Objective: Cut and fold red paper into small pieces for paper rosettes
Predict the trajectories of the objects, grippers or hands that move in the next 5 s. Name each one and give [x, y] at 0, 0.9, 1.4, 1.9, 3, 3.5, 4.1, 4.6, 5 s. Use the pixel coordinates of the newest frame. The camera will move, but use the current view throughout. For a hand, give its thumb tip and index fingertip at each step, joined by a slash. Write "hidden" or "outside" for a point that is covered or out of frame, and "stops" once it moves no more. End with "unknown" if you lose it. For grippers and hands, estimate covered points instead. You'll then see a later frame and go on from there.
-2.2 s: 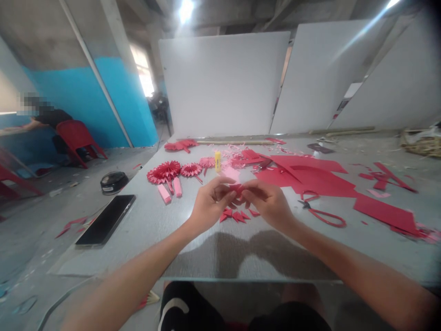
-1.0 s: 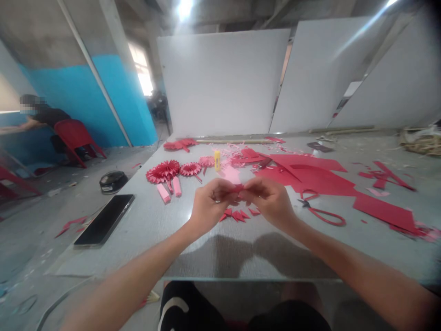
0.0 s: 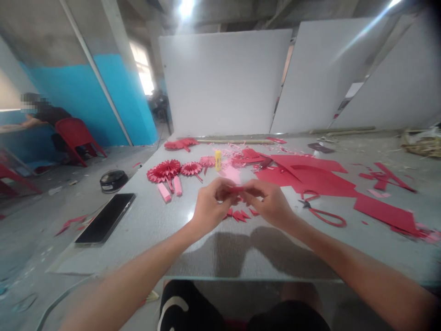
left hand: [238, 196]/[235, 188] [239, 195]/[235, 185] [236, 193]/[231, 187] [235, 185]/[232, 186] [239, 193]/[233, 184] [234, 199]/[236, 205] [233, 200]/[238, 200] [225, 198]/[227, 202] [236, 188]/[239, 192]
right hand: [239, 193]/[239, 194] [238, 193]/[242, 204] [243, 192]/[242, 184] [246, 198]/[243, 200] [242, 197]/[238, 196] [241, 200]/[238, 202] [238, 198]/[237, 201] [240, 196]/[238, 199] [242, 194]/[238, 197]

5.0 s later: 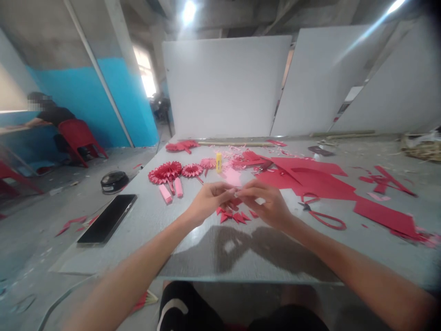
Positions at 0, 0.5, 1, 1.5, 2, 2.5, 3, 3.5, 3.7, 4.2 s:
small red paper piece: [234, 191] [229, 189] [233, 194] [232, 195] [235, 195] [235, 194] [227, 189] [225, 189] [227, 191] hidden
left hand: [237, 189]/[239, 194] [227, 189]/[226, 182] [229, 193]/[230, 185] [232, 198]/[234, 194] [234, 200]/[237, 197] [235, 195]/[236, 198] [224, 187]/[229, 188] [222, 190]/[228, 187] [223, 193]/[230, 189] [218, 196]/[227, 194]
right hand: [242, 196]/[238, 198] [240, 194]/[237, 183] [238, 195]/[236, 193] [239, 196]/[235, 193] [240, 199]/[237, 202] [239, 195]/[238, 201] [247, 181]/[248, 189] [247, 186]/[247, 188] [237, 192]/[233, 190] [241, 199]/[235, 199]

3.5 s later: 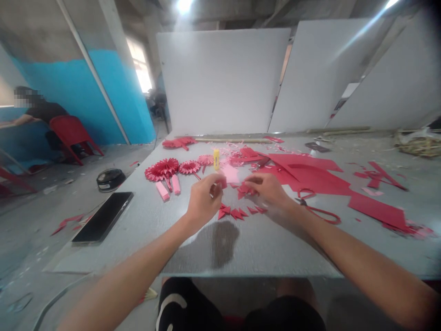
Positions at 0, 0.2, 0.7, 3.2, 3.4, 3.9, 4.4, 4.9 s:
small red paper piece: [223, 186] [225, 188] hidden hidden hidden hidden hidden [206, 183]
left hand: [219, 187]/[226, 183] [220, 190]/[227, 185] [216, 193]/[225, 190] [211, 190]/[220, 187] [208, 188]/[217, 187] [199, 183]/[206, 179] [202, 184]/[209, 177] [203, 177]/[209, 177]
right hand: [245, 183]/[245, 184] [235, 189]/[230, 187] [239, 195]/[233, 196] [246, 193]/[232, 190] [246, 191]/[232, 185] [267, 182]/[252, 181] [263, 185]/[249, 184] [265, 183]/[253, 182]

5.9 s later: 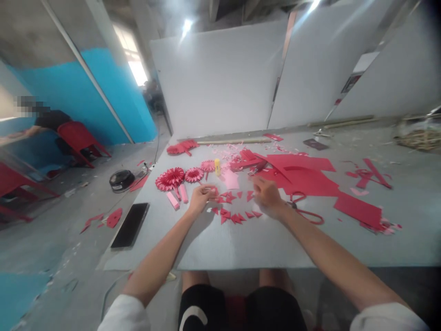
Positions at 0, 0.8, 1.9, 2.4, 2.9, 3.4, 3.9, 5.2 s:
small red paper piece: [213, 193] [227, 195] [229, 194] [229, 195] [228, 197] [232, 196] stops
left hand: [217, 191]/[215, 188] [231, 193]/[232, 189] [232, 200]/[233, 189] [231, 194]/[229, 189] [228, 196]/[229, 191] [235, 198]/[233, 194] [238, 203]/[237, 194] [238, 199]/[237, 195]
right hand: [257, 186]/[248, 178] [236, 200]/[229, 197] [238, 200]/[231, 196] [237, 200]/[231, 199] [237, 201]/[230, 198] [236, 199]/[233, 198] [235, 196]/[236, 196] [236, 195]/[238, 195]

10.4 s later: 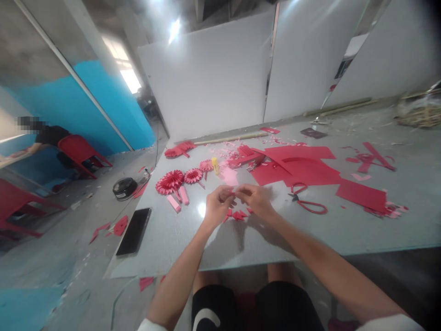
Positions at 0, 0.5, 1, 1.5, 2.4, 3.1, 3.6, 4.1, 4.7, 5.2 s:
small red paper piece: [232, 192] [232, 193] [233, 192] [234, 192] [233, 193] [229, 193] [228, 195] [223, 189] [218, 179] [220, 180]
red-handled scissors: [303, 200] [303, 200] [303, 200] [303, 200] [303, 200] [303, 200] [300, 195] [296, 189] [235, 184] [227, 188]
left hand: [236, 196]/[234, 190] [235, 197]/[233, 190] [234, 199]/[232, 187] [237, 193]/[237, 201] [237, 197]/[234, 198] [230, 195]/[232, 194] [229, 192]/[231, 199] [225, 185]/[225, 184] [220, 178]/[219, 177] [220, 178]/[219, 177]
right hand: [235, 193]/[236, 196] [233, 195]/[233, 198] [236, 188]/[237, 195] [234, 189]/[238, 196] [235, 191]/[235, 195] [320, 206]/[310, 202] unknown

